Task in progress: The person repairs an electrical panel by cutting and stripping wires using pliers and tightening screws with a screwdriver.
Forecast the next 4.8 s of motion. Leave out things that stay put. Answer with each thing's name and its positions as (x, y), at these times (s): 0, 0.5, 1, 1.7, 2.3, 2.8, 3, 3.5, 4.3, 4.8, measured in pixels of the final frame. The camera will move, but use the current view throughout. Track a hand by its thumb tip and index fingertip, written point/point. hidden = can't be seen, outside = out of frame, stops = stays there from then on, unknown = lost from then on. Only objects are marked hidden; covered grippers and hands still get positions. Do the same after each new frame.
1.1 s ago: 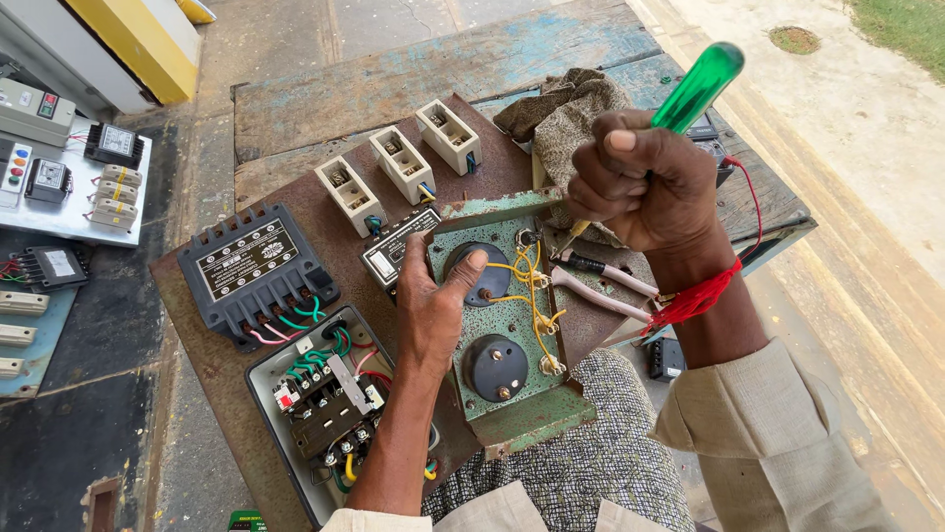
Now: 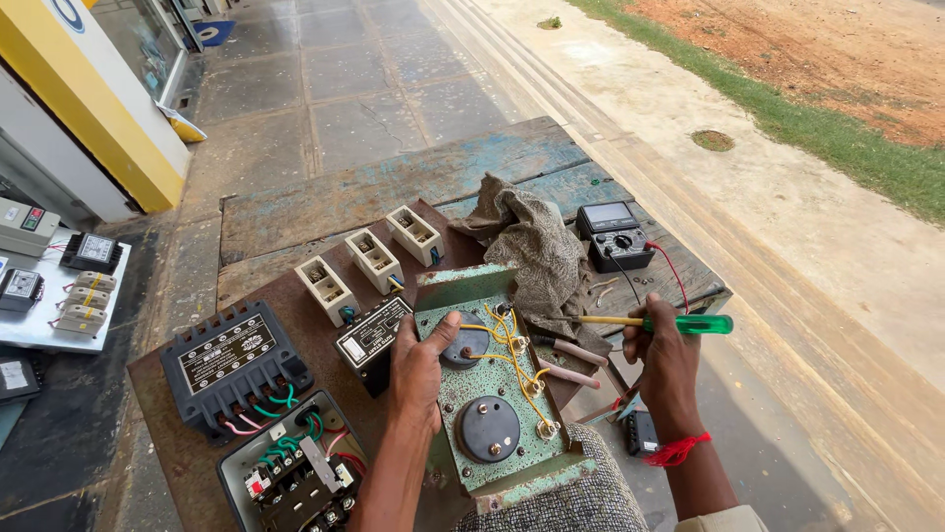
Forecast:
green metal meter panel with yellow wires: (487, 381) (494, 375) (500, 386) (491, 383) (490, 379) (489, 382) (488, 381) (489, 378) (479, 365) (462, 363)
green-handled screwdriver: (653, 322) (655, 342) (652, 331) (614, 314) (613, 327) (613, 321) (611, 330) (621, 347) (646, 351) (638, 332)
left hand: (452, 316)/(443, 300) (462, 311)/(458, 300) (475, 321)/(463, 301) (475, 325)/(457, 306) (473, 324)/(452, 304) (476, 326)/(455, 309) (475, 325)/(455, 308) (476, 326)/(454, 308) (450, 314)/(431, 297) (423, 321)/(409, 296)
right hand: (658, 297)/(637, 316) (651, 321)/(630, 328) (650, 303)/(623, 315) (595, 288)/(582, 300) (595, 299)/(581, 312) (596, 291)/(582, 300) (591, 302)/(580, 314) (602, 316)/(589, 329) (644, 312)/(627, 340) (649, 304)/(638, 308)

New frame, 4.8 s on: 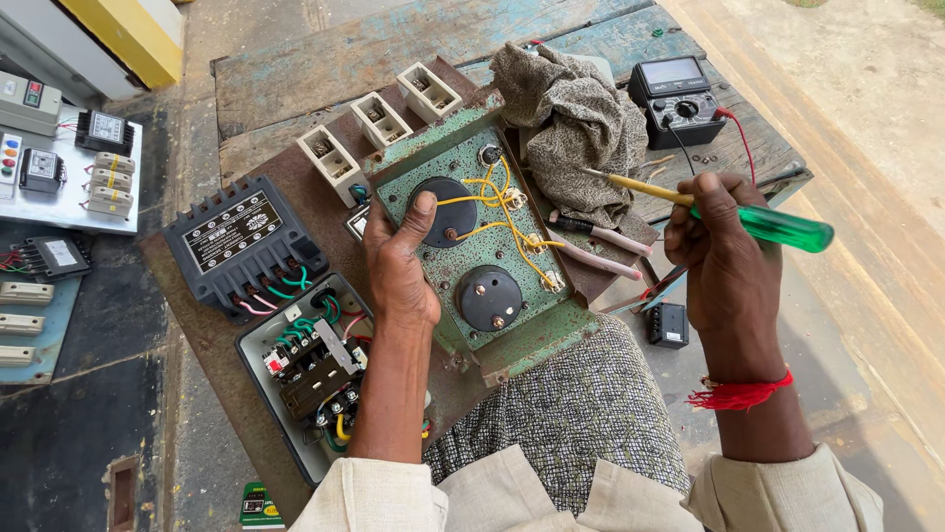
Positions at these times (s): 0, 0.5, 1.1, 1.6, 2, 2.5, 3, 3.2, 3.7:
green metal meter panel with yellow wires: (475, 248) (472, 247) (477, 257) (472, 256) (464, 266) (459, 262) (447, 254) (442, 253) (467, 261)
green-handled screwdriver: (706, 205) (628, 129) (572, 131) (546, 131) (519, 174) (519, 174) hidden hidden hidden
pliers with pink handles: (595, 242) (595, 242) (595, 242) (595, 242) (595, 242) (570, 238) (572, 242) (582, 225) (577, 216)
left hand: (429, 198)/(414, 169) (430, 201)/(421, 182) (438, 231)/(431, 189) (443, 232)/(424, 190) (435, 225)/(419, 190) (441, 214)/(426, 178) (424, 203)/(404, 161) (430, 200)/(411, 162) (466, 205)/(416, 151)
right hand: (710, 180)/(692, 187) (620, 119)/(614, 114) (559, 127)/(569, 115) (548, 150)/(533, 116) (551, 179)/(523, 137) (577, 272)/(583, 210) (603, 279)/(608, 262) (605, 271)/(586, 246) (636, 262)/(591, 206)

